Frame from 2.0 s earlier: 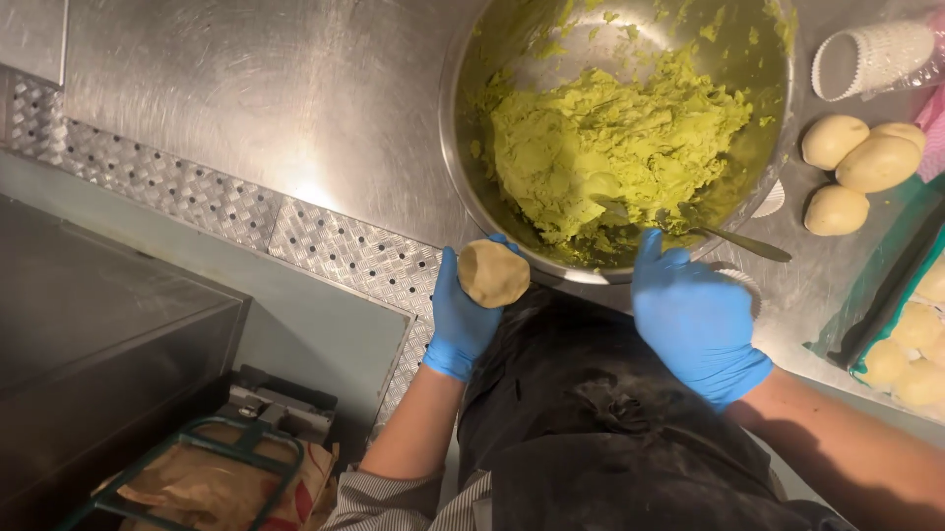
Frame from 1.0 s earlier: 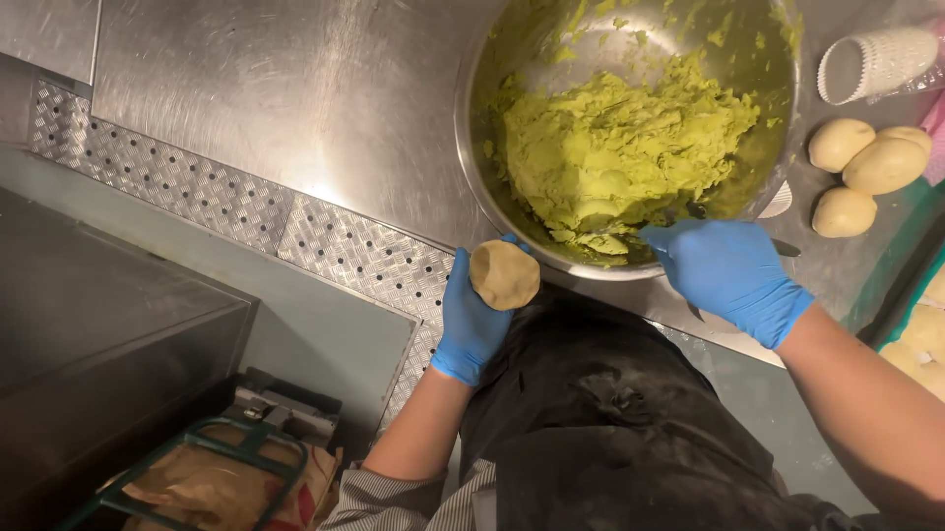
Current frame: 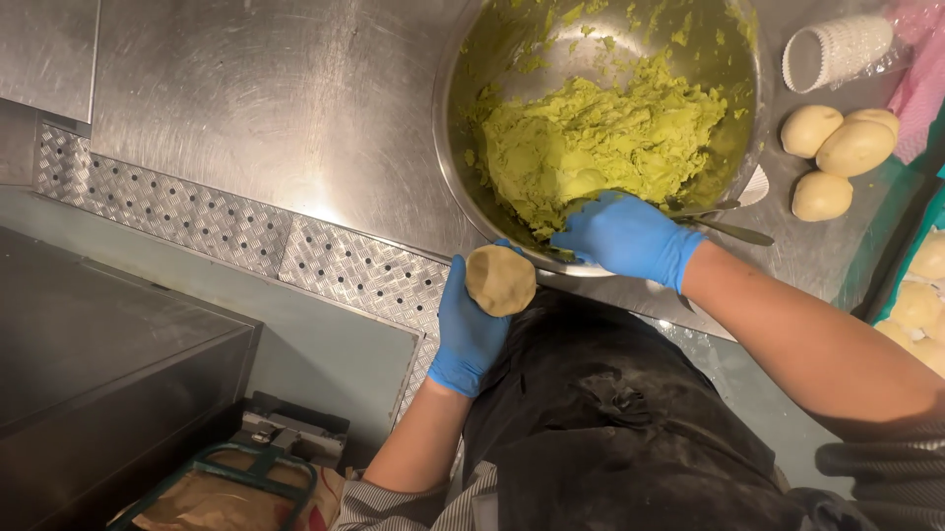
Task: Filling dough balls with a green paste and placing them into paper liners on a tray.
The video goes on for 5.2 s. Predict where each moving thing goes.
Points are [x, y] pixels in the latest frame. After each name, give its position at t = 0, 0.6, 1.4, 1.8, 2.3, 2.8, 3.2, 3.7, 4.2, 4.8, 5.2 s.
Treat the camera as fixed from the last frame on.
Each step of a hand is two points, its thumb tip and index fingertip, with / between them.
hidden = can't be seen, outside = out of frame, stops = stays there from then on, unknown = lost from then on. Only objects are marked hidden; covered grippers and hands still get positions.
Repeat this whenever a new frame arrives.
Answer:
flattened dough piece made into a filled bun: [499, 280] [558, 245] [557, 246] [578, 250] [619, 287] [721, 322] [908, 337] outside outside outside outside
lump of green paste: [574, 244] [567, 239] [553, 244] [579, 249] [614, 279] [714, 312] [905, 331] outside outside outside outside
left hand: [449, 248]/[495, 240] [526, 213]/[562, 197] [546, 234]/[550, 202] [575, 232]/[583, 201] [617, 278]/[625, 230] [740, 342]/[765, 302] [936, 369]/[942, 314] outside outside outside outside
right hand: [581, 236]/[574, 241] [588, 257]/[579, 215] [628, 231]/[642, 214] [598, 265]/[594, 240] [689, 308]/[675, 282] [772, 359]/[774, 340] outside outside outside outside outside

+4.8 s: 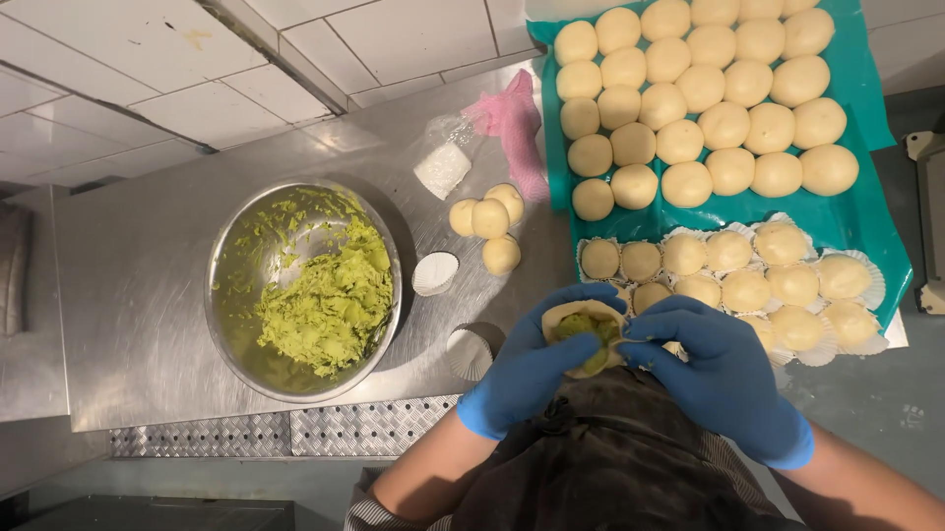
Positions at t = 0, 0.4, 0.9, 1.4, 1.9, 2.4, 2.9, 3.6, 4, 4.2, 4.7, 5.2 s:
flattened dough piece made into a filled bun: [583, 336] [607, 359] [612, 355] [612, 341] [605, 349] [600, 348] [595, 339] [590, 335] [582, 350] [593, 367] [586, 389] [583, 354]
lump of green paste: [585, 333] [607, 359] [611, 363] [612, 341] [617, 337] [602, 334] [588, 331] [594, 333] [589, 346] hidden hidden hidden
left hand: [585, 336]/[608, 295] [612, 369]/[642, 327] [614, 353]/[639, 311] [594, 338]/[631, 302] [608, 348]/[633, 321] [604, 337]/[619, 312] [601, 328]/[607, 297] [577, 352]/[596, 304] [550, 358]/[591, 311] [567, 347]/[612, 338] [581, 292]/[657, 303] [544, 269]/[640, 291]
right hand: [629, 355]/[631, 336] [643, 378]/[639, 340] [646, 367]/[653, 364] [653, 334]/[659, 330] [628, 351]/[637, 328] [621, 364]/[635, 362] [623, 349]/[627, 348] [622, 353]/[618, 343] [607, 365]/[611, 337] [612, 399]/[603, 381] [580, 414]/[585, 377] [581, 368]/[603, 346]

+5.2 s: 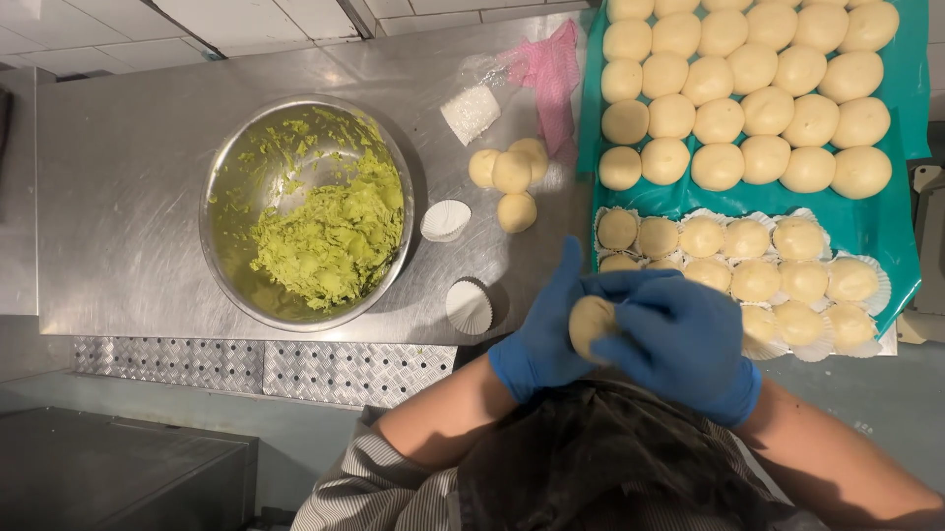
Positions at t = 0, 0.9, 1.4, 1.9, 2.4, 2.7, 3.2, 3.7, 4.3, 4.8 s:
flattened dough piece made into a filled bun: [595, 327] [619, 306] [623, 318] [614, 328] [621, 309] [700, 312] [614, 305] [633, 315] [628, 306] [630, 307]
white paper liner: hidden hidden hidden hidden hidden hidden hidden [436, 234] [443, 231] [589, 278]
small stack of white paper liners: [470, 307] [470, 307] [470, 307] [470, 307] [470, 307] [469, 308] [487, 308] [480, 277] stops
left hand: [565, 236]/[665, 269] [564, 250]/[623, 226] [578, 257]/[649, 247] [592, 259]/[644, 257] [598, 293]/[624, 274] [468, 311]/[448, 288] [481, 292]/[464, 289] [445, 248]/[448, 239] [466, 251]/[443, 252] [596, 318]/[543, 217]
right hand: [593, 342]/[618, 322] [620, 289]/[649, 301] [620, 327]/[652, 325] [594, 362]/[638, 335] [611, 307]/[617, 278] [714, 278]/[682, 279] [606, 281]/[593, 284] [626, 291]/[613, 293] [621, 279]/[607, 280] [599, 288]/[627, 311]

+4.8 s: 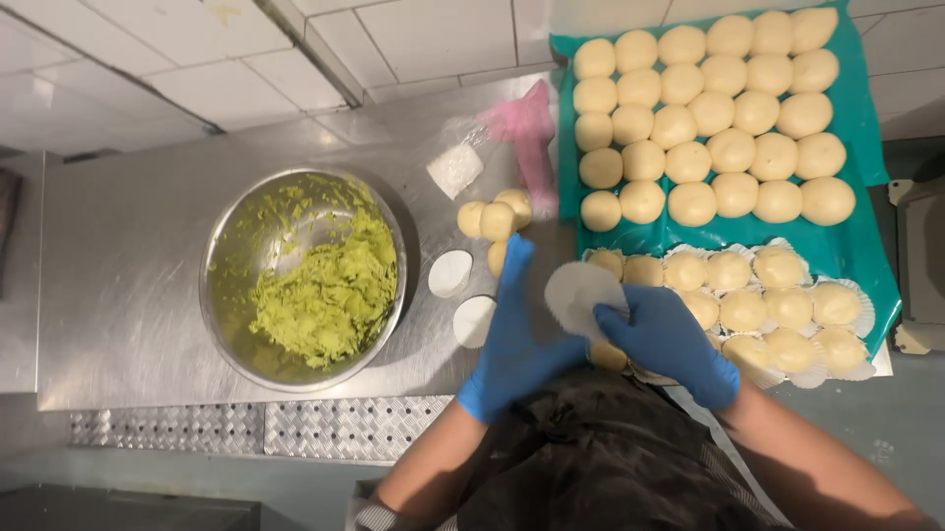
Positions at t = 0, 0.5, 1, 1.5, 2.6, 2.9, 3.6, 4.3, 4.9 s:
flattened dough piece made into a filled bun: [627, 326] [634, 328] [626, 294] [626, 289] [828, 227] [825, 233] [836, 225] stops
round dough ball: [827, 201] [827, 201] [827, 201] [827, 201] [827, 201] [827, 201] [919, 155] [659, 282] [668, 293]
white paper liner: [585, 298] [592, 291] [608, 275] [619, 284] [822, 222] [824, 227] [841, 224] stops
left hand: [594, 340]/[535, 243] [579, 277]/[589, 250] [590, 272]/[620, 253] [590, 272]/[610, 247] [588, 299]/[604, 286] [586, 298]/[601, 283] [577, 289]/[596, 278] [645, 284]/[626, 240] [640, 298]/[631, 264]
right hand: [595, 308]/[625, 329] [630, 318]/[616, 293] [631, 280]/[624, 263] [599, 308]/[627, 249] [832, 236]/[839, 211] [818, 244]/[820, 216] [930, 169]/[940, 144] [665, 286]/[673, 251] [679, 283]/[685, 267]

